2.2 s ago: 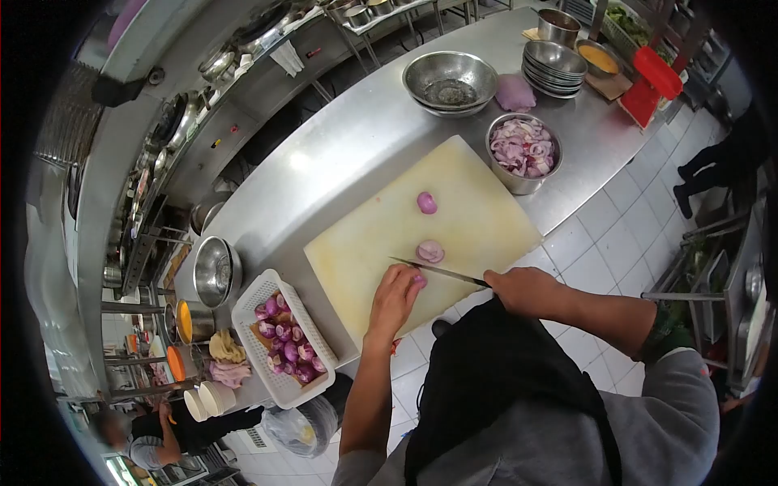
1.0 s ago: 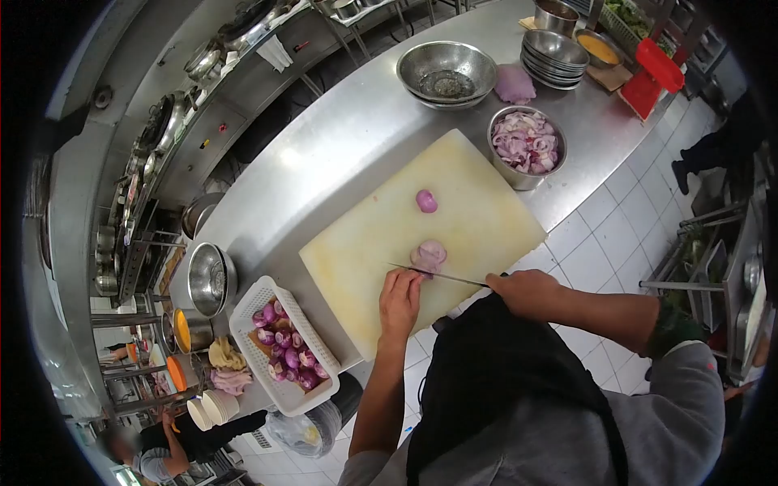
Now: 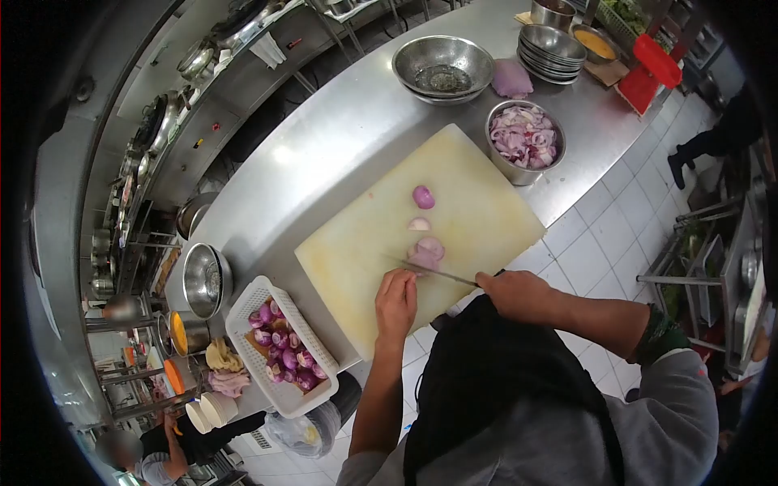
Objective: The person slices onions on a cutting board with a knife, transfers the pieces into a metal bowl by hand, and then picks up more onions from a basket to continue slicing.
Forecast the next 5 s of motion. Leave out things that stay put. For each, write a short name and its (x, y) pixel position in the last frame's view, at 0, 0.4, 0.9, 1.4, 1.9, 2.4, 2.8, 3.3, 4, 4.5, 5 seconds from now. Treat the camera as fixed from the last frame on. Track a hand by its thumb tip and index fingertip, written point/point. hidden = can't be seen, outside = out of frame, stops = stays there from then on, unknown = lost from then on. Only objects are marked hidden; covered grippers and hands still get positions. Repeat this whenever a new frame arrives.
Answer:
kitchen knife with black handle: (444, 275) (451, 281) (440, 273) (439, 260) (455, 272) (440, 262) (459, 266) (448, 262) (448, 264) (450, 262) (462, 271)
peeled red onion: hidden hidden (267, 318) (246, 319) (419, 278) (422, 279) (421, 265) (423, 265) (424, 266) (415, 277) (422, 270)
pile of onion slices: (425, 253) (425, 253) (425, 253) (429, 243) (434, 234) stops
left hand: (411, 277)/(410, 273) (410, 279)/(409, 275) (284, 313)/(273, 300) (267, 311)/(249, 307) (420, 286)/(414, 279) (420, 283)/(417, 276) (421, 268)/(415, 263) (421, 267)/(415, 264) (420, 267)/(415, 265) (414, 283)/(412, 273) (423, 275)/(416, 271)
right hand: (503, 296)/(491, 283) (514, 306)/(502, 293) (491, 297)/(492, 286) (486, 278)/(487, 268) (521, 296)/(515, 284) (495, 279)/(487, 271) (520, 285)/(511, 276) (506, 281)/(495, 272) (494, 278)/(488, 269) (499, 280)/(493, 271) (525, 289)/(513, 278)

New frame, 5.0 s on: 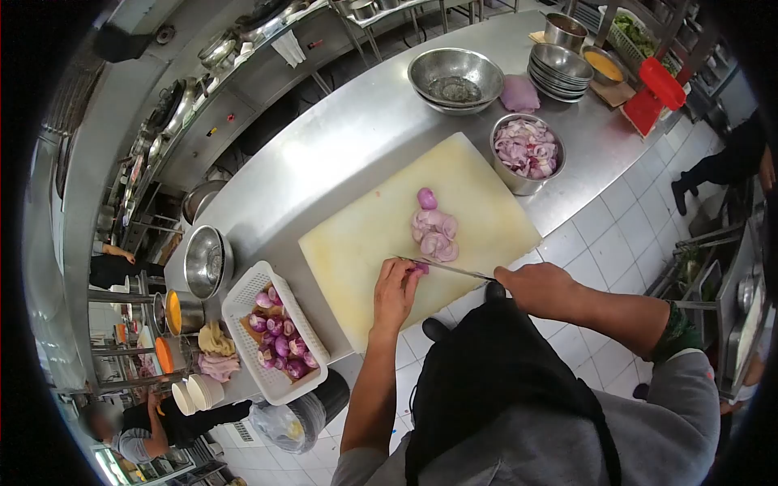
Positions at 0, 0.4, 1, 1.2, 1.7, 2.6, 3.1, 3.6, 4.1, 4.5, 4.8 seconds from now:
kitchen knife with black handle: (457, 270) (453, 271) (446, 273) (442, 267) (439, 268) (437, 268) (444, 278) (435, 291) (440, 246) (443, 266) (446, 266)
red onion half: hidden hidden hidden hidden hidden hidden hidden (422, 230) (414, 271) (418, 274) (429, 267)
left hand: (420, 272)/(413, 267) (417, 272)/(412, 267) (411, 273)/(409, 271) (411, 272)/(409, 269) (409, 272)/(407, 270) (407, 275)/(407, 271) (408, 274)/(408, 271) (429, 244)/(430, 231) (414, 278)/(412, 258) (424, 276)/(418, 266) (434, 271)/(428, 264)
right hand: (517, 291)/(506, 281) (507, 291)/(497, 282) (501, 294)/(491, 284) (496, 288)/(485, 278) (496, 291)/(484, 279) (496, 294)/(484, 283) (499, 302)/(490, 291) (480, 310)/(473, 298) (484, 268)/(477, 255) (496, 297)/(493, 284) (498, 296)/(495, 284)

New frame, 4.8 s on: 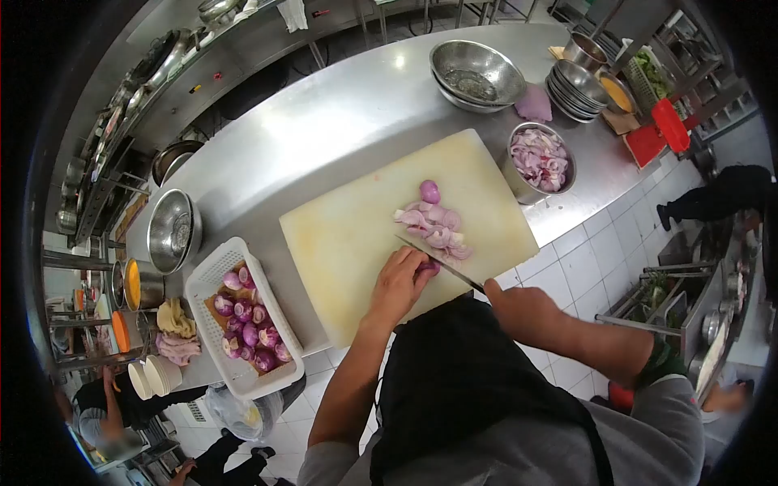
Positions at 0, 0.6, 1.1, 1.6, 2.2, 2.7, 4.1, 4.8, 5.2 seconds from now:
kitchen knife with black handle: (447, 267) (440, 265) (429, 255) (438, 268) (431, 259) (426, 256) (441, 261) stops
red onion half: (429, 266) (427, 268) (426, 269) (426, 269) (412, 277) (424, 266) (422, 262) (415, 263) (416, 264)
left hand: (433, 271)/(427, 262) (428, 272)/(424, 263) (427, 272)/(423, 264) (427, 274)/(424, 266) (408, 280)/(406, 274) (423, 274)/(419, 263) (421, 268)/(419, 264) stops
right hand: (499, 304)/(496, 291) (485, 296)/(483, 289) (482, 298)/(476, 281) (484, 304)/(481, 293) (481, 291)/(476, 278) (479, 290)/(475, 280) (497, 297)/(489, 285) stops

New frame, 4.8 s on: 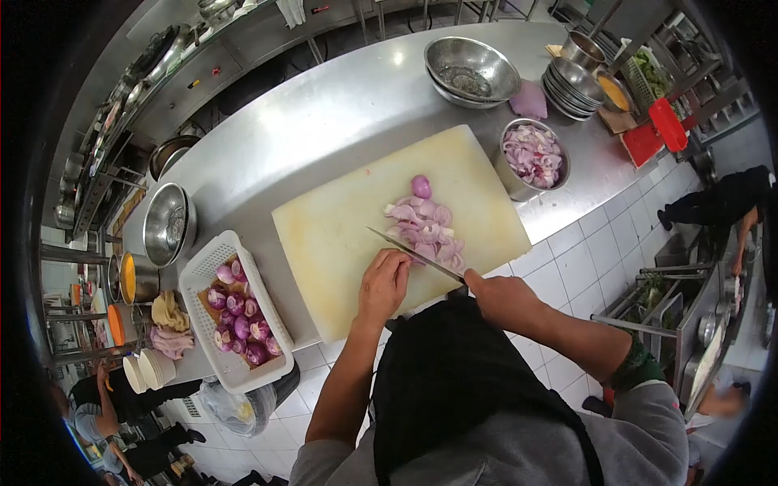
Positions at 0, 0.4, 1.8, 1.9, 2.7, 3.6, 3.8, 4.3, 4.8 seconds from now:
peeled red onion: (238, 270) (238, 270) (212, 278) (283, 277) (394, 263) (407, 263) stops
left hand: (405, 264)/(405, 259) (406, 263)/(405, 260) (236, 283)/(217, 264) (295, 289)/(276, 261) (391, 275)/(389, 268) (403, 266)/(400, 258) stops
right hand: (487, 298)/(478, 284) (484, 298)/(478, 285) (466, 294)/(468, 281) (473, 283)/(474, 271) (483, 307)/(477, 297) (487, 298)/(478, 285) (492, 299)/(482, 287) (485, 294)/(475, 282) (471, 287)/(466, 276)

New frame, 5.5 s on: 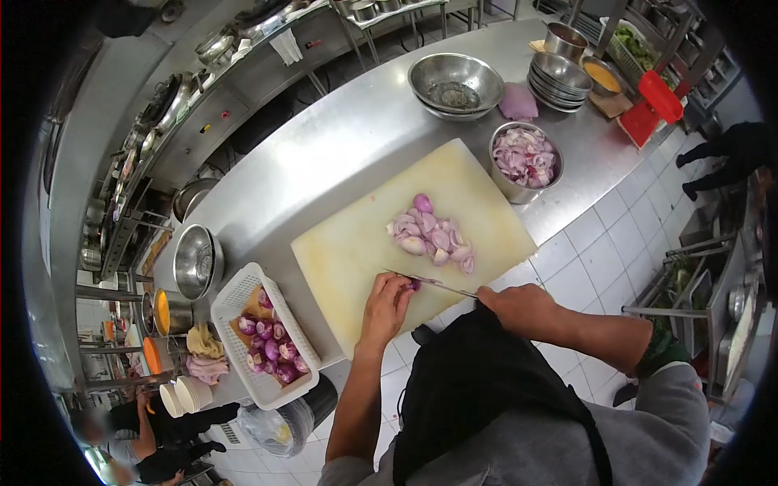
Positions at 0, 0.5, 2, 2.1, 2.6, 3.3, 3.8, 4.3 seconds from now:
kitchen knife with black handle: (440, 286) (427, 281) (421, 285) (424, 284) (430, 291) (434, 293) (429, 273) (420, 294)
red onion half: (412, 245) (412, 245) (412, 245) (412, 245) (412, 245) (412, 245) (412, 245) (419, 229)
left hand: (409, 292)/(407, 281) (407, 288)/(404, 282) (400, 288)/(400, 285) (400, 290)/(399, 286) (399, 290)/(399, 286) (399, 291)/(398, 286) (400, 277)/(401, 265) (427, 235)/(422, 228)
right hand: (500, 308)/(489, 296) (485, 304)/(474, 292) (478, 308)/(467, 296) (483, 310)/(472, 296) (487, 317)/(477, 302) (494, 320)/(483, 305) (477, 296)/(466, 283) (454, 305)/(446, 289)

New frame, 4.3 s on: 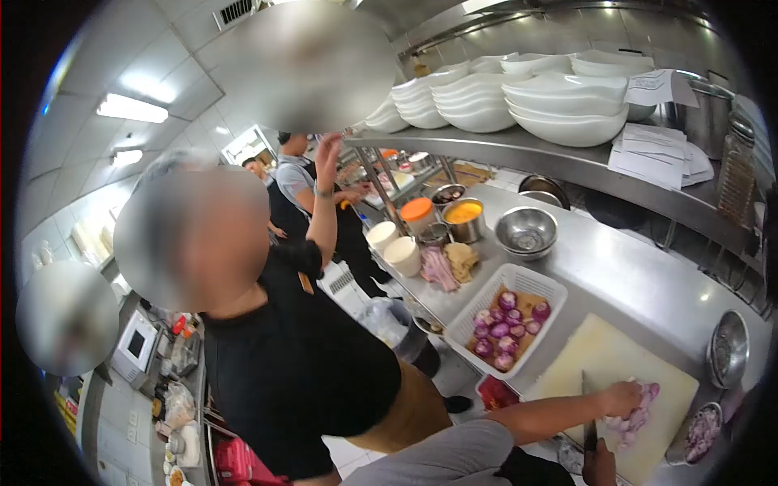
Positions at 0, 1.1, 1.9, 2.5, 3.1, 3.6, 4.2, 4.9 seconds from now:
kitchen knife with black handle: (590, 425) (610, 425) (606, 432) (606, 427) (611, 432) stops
red onion half: (637, 399) (607, 415) (605, 416) (606, 415) (605, 416) (606, 417) (604, 411) (604, 408)
left hand: (628, 408)/(631, 401) (599, 420)/(605, 414) (596, 419)/(601, 413) (598, 417)/(602, 412) (596, 417)/(604, 414) (597, 416)/(602, 413) stops
right hand: (589, 453)/(596, 442) (609, 470)/(612, 461) (603, 477)/(607, 465) (603, 468)/(608, 459) (609, 477)/(613, 469) (603, 477)/(607, 466) stops

